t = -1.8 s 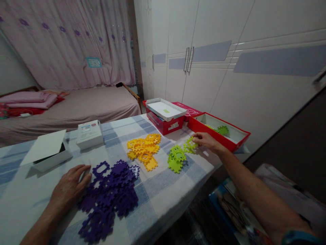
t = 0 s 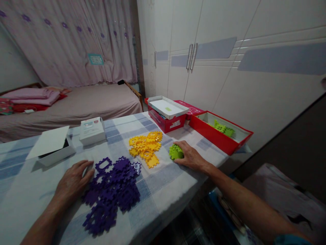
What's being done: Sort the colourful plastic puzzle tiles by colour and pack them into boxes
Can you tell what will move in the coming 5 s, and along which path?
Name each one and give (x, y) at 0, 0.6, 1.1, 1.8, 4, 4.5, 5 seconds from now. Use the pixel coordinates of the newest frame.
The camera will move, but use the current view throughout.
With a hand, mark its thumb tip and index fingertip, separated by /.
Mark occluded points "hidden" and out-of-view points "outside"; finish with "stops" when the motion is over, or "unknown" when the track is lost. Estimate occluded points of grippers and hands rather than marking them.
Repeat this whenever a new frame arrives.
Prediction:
shoebox lid with red and teal pattern: (168, 107) (168, 107) (168, 107) (168, 107) (225, 121) (225, 124) (222, 127)
pile of green puzzle tiles: (176, 152) (178, 151) (201, 127) (215, 125) hidden hidden hidden
right hand: (176, 161)/(173, 144) (179, 157)/(176, 143) (199, 130)/(201, 120) (179, 156)/(177, 146) (251, 125)/(253, 125) (247, 129)/(252, 134) (248, 130)/(254, 130)

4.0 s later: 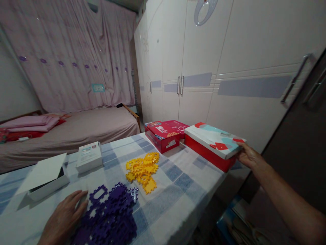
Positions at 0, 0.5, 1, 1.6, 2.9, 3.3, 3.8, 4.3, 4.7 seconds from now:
shoebox lid with red and teal pattern: (214, 139) (215, 141) (214, 144) (209, 147) stops
small white box: (90, 163) (90, 163) (90, 163) (90, 163) (98, 160) (184, 167) (185, 161) (186, 158) (183, 159)
flat white lid with printed label: (89, 152) (89, 152) (89, 152) (89, 152) (106, 144) (198, 143) (196, 149) (194, 149) (193, 145)
right hand: (237, 141)/(238, 142) (235, 145)/(240, 149) (237, 146)/(242, 146) (163, 159)/(163, 146) (109, 162)/(113, 142) (195, 163)/(202, 144) (194, 169)/(202, 151) (195, 166)/(200, 150) (191, 168)/(197, 149)

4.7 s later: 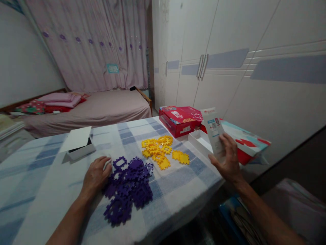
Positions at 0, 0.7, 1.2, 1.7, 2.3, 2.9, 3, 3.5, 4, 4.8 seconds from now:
flat white lid with printed label: (214, 131) (133, 126) (118, 138) (99, 144) (113, 151) stops
few yellow frame tiles: hidden hidden hidden hidden (152, 149) (150, 150) (150, 150) (151, 144) (201, 125) (205, 144)
left hand: (111, 163)/(111, 159) (119, 161)/(120, 159) (114, 157)/(110, 149) (100, 158)/(94, 152) (105, 159)/(100, 153) (107, 159)/(103, 153) stops
right hand: (208, 154)/(218, 136) (143, 123)/(131, 124) (135, 135)/(123, 137) (149, 144)/(151, 135) (154, 154)/(155, 141) (153, 155)/(151, 146) (153, 154)/(150, 147) (156, 142)/(156, 144) (206, 122)/(204, 125) (189, 160)/(187, 153)

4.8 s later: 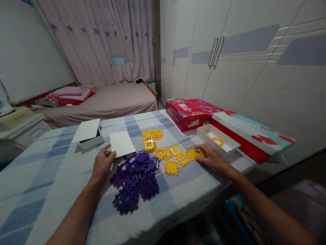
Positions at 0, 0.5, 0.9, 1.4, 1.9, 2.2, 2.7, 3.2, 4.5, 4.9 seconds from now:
stack of yellow puzzle tiles: (194, 154) (192, 155) (185, 159) (185, 159) (186, 158) (198, 152) (212, 132) (213, 134) stops
right hand: (197, 156)/(195, 149) (189, 156)/(188, 150) (182, 162)/(182, 153) (183, 163)/(183, 155) (182, 162)/(182, 154) (194, 146)/(199, 145) (212, 126)/(215, 124) (172, 171)/(172, 164) (165, 156)/(165, 150) (168, 157)/(169, 153)

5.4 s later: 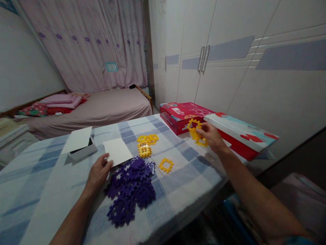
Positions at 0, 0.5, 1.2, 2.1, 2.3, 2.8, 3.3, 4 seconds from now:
bunch of yellow puzzle tiles: (197, 133) (209, 136) (205, 136) (207, 136) (207, 135) (204, 141) stops
right hand: (195, 130)/(199, 129) (210, 131)/(207, 130) (207, 134)/(204, 135) (207, 132)/(203, 131) (207, 131)/(203, 129) (200, 142)/(199, 134) (166, 174)/(161, 161) (146, 148)/(149, 151)

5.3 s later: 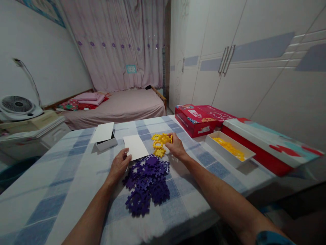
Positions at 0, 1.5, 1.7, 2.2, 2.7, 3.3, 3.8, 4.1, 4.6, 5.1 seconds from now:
handful of yellow puzzle tiles: (161, 144) (162, 144) (162, 144) (162, 140) (162, 140) (162, 141) (163, 138) (160, 139) (169, 132) (180, 129)
right hand: (168, 144)/(168, 136) (164, 158)/(159, 155) (162, 156)/(161, 155) (164, 136)/(166, 133) (162, 146)/(162, 136) (162, 148)/(161, 136) (165, 142)/(164, 135) (159, 143)/(161, 133) (169, 134)/(169, 128) (182, 126)/(184, 124)

